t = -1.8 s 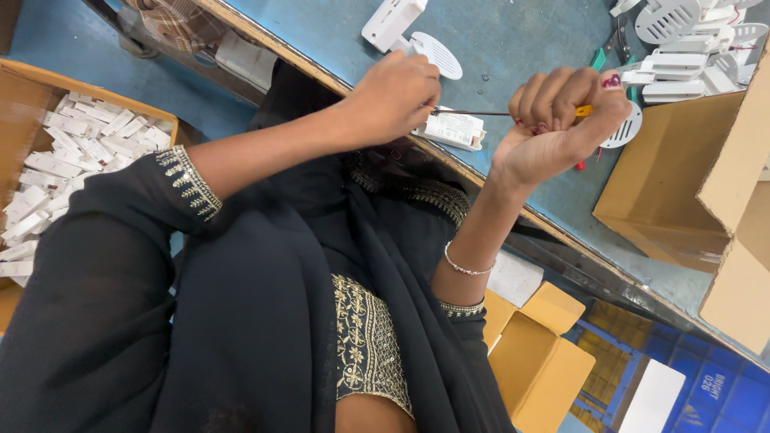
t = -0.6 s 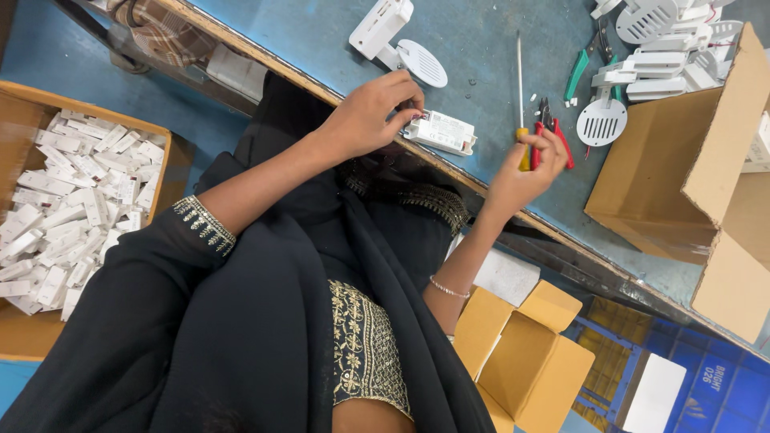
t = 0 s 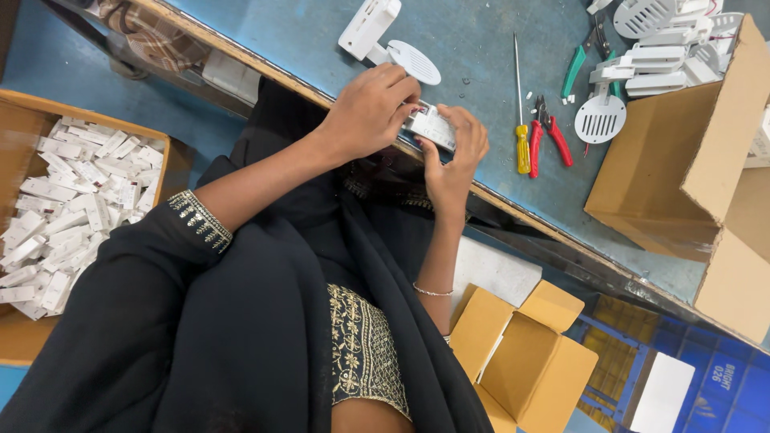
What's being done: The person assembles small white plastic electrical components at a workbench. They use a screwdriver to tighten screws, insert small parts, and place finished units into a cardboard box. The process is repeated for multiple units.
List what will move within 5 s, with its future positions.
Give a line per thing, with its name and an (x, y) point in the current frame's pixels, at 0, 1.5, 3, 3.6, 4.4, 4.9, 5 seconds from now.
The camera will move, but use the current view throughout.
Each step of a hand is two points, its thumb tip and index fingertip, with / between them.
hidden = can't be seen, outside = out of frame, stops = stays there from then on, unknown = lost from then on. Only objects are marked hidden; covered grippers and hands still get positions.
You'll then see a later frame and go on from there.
white rectangular LED driver: (436, 127) (446, 131) (439, 130) (440, 134) (288, 109) (424, 122) (443, 129)
small white terminal cover: hidden hidden (433, 109) (432, 115) (269, 112) (407, 109) (429, 117)
left hand: (412, 110)/(408, 103) (416, 107)/(414, 101) (415, 111)/(408, 106) (415, 112)/(411, 106) (263, 126)/(255, 101) (389, 118)/(402, 93) (412, 126)/(425, 100)
right hand: (416, 139)/(441, 110) outside (432, 120)/(437, 96) (432, 120)/(440, 106) (276, 132)/(274, 93) (403, 125)/(427, 95) (423, 134)/(441, 109)

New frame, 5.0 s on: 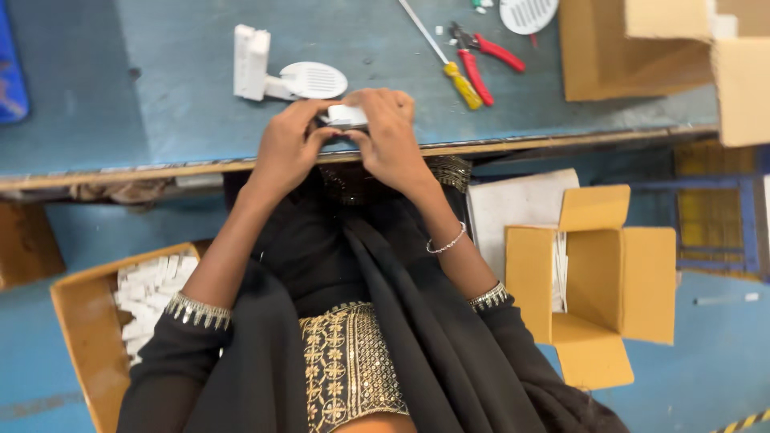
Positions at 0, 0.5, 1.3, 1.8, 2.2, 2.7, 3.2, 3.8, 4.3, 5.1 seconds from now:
white track adapter with slotted disc: (280, 72) (254, 88) hidden hidden hidden hidden hidden hidden hidden hidden
white rectangular LED driver: hidden hidden hidden hidden hidden hidden outside (427, 104) stops
white track adapter with slotted disc: (527, 10) (527, 10) (527, 10) (527, 10) (527, 10) (527, 10) (527, 10) (527, 10) (551, 4) (515, 84)
left hand: (337, 131)/(335, 102) (342, 121)/(337, 104) outside outside (333, 72)/(347, 70) (372, 126)/(380, 119) (373, 124)/(383, 119) (374, 126)/(381, 122) (432, 129)/(419, 76) (419, 117)/(427, 102)
right hand: (350, 133)/(348, 103) (374, 123)/(387, 91) (421, 99)/(419, 93) (435, 126)/(431, 119) unknown

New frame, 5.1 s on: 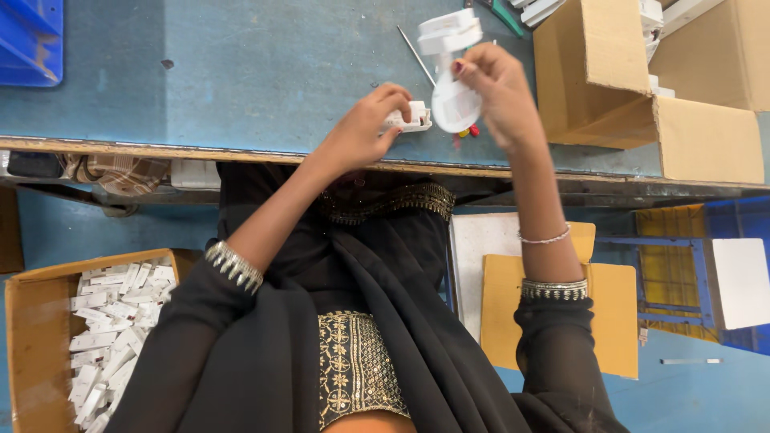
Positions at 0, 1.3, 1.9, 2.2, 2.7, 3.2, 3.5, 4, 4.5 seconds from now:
white rectangular LED driver: (402, 117) (394, 111) (394, 111) (394, 111) (394, 111) (394, 111) (394, 111) (385, 113) (382, 124)
white track adapter with slotted disc: (452, 69) (272, 61) (290, 65) (316, 57) (316, 51) (316, 51) (316, 51) (332, 63) (333, 69)
left hand: (396, 133)/(403, 119) (332, 101)/(328, 99) (325, 113)/(279, 70) (290, 81)/(297, 48) (316, 114)/(307, 80) (344, 109)/(350, 99) (343, 113)/(347, 102) (348, 114)/(343, 110) (347, 114)/(342, 111)
right hand: (461, 63)/(460, 62) (355, 109)/(353, 100) (362, 100)/(360, 105) (359, 109)/(360, 108) (354, 108)/(353, 100) (359, 105)/(361, 106) (357, 108)/(360, 108) (390, 107)/(393, 94) (444, 107)/(456, 100)

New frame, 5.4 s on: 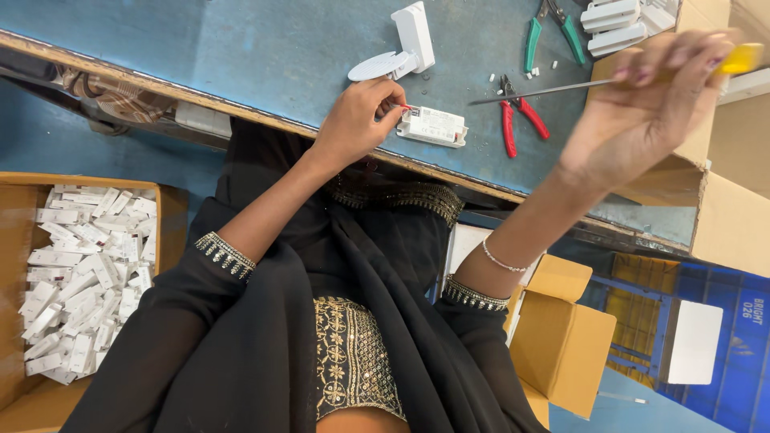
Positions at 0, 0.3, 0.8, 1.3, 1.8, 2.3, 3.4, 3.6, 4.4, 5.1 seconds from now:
yellow-handled screwdriver: (614, 81) (545, 101) (508, 103) (499, 102) (489, 99) (479, 93) (505, 117) (523, 126) (512, 125) (509, 123)
white rectangular LED driver: (432, 126) (432, 126) (432, 126) (432, 126) (432, 126) (432, 126) (459, 129) (456, 132) (441, 134) (441, 134)
white track adapter with slotted disc: (401, 51) (401, 51) (401, 51) (401, 51) (401, 51) (401, 51) (450, 75) stops
left hand: (402, 110)/(399, 104) (402, 110)/(399, 105) (401, 110)/(398, 105) (398, 110)/(397, 104) (400, 111)/(397, 104) (403, 112)/(399, 105) (433, 124)/(431, 117) (428, 121)/(426, 117) (416, 118)/(415, 115) (414, 119)/(414, 114)
right hand: (721, 76)/(691, 69) (690, 78)/(600, 126) (619, 58)/(566, 111) (602, 53)/(553, 111) (584, 44)/(540, 102) (555, 30)/(527, 90) (588, 70)/(554, 114) (623, 96)/(580, 139) (619, 99)/(575, 140) (612, 94)/(573, 138)

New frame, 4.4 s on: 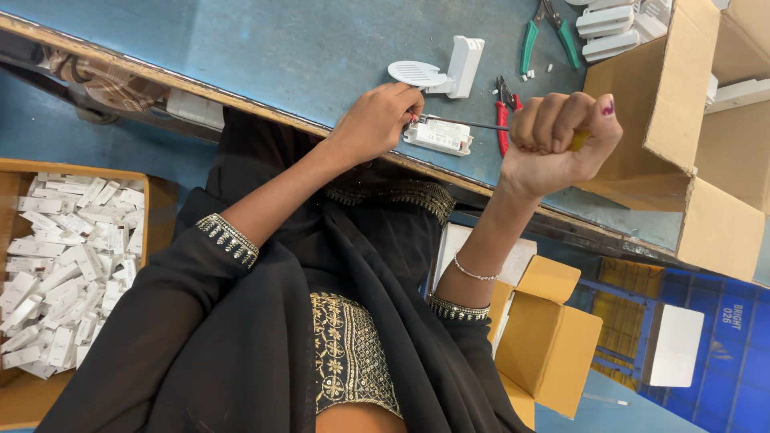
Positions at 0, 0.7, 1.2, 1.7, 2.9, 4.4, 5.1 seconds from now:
yellow-handled screwdriver: (508, 129) (504, 126) (499, 124) (494, 111) (498, 120) (497, 117) (505, 120)
white track adapter with slotted disc: (444, 71) (444, 71) (444, 71) (406, 59) (413, 52) (426, 58) (431, 57)
right hand: (614, 108)/(569, 147) (608, 103)/(566, 144) (593, 97)/(561, 141) (583, 66)/(556, 115) (580, 99)/(564, 140) (574, 91)/(564, 125) (583, 98)/(566, 132)

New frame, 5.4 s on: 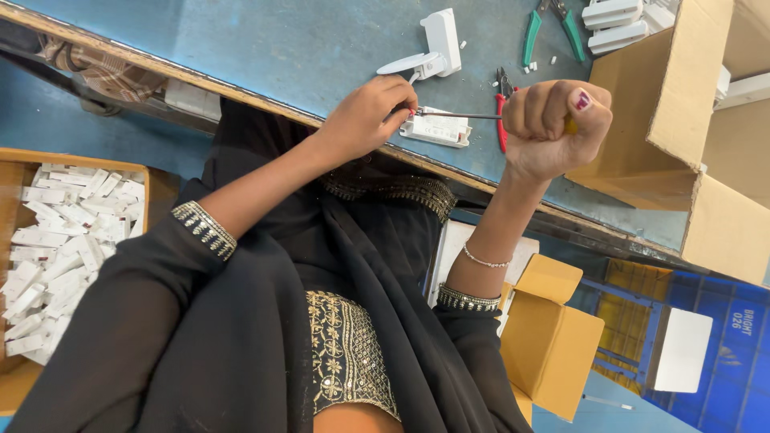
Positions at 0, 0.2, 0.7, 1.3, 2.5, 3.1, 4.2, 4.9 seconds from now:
yellow-handled screwdriver: (500, 117) (498, 113) (492, 105) (491, 102) (467, 93) (464, 97) (471, 101) (472, 105)
right hand: (582, 99)/(563, 133) (578, 96)/(561, 130) (570, 68)/(553, 113) (569, 55)/(548, 101) (526, 37)/(521, 90) (515, 45)/(514, 96) (526, 53)/(519, 103) (533, 57)/(521, 108)

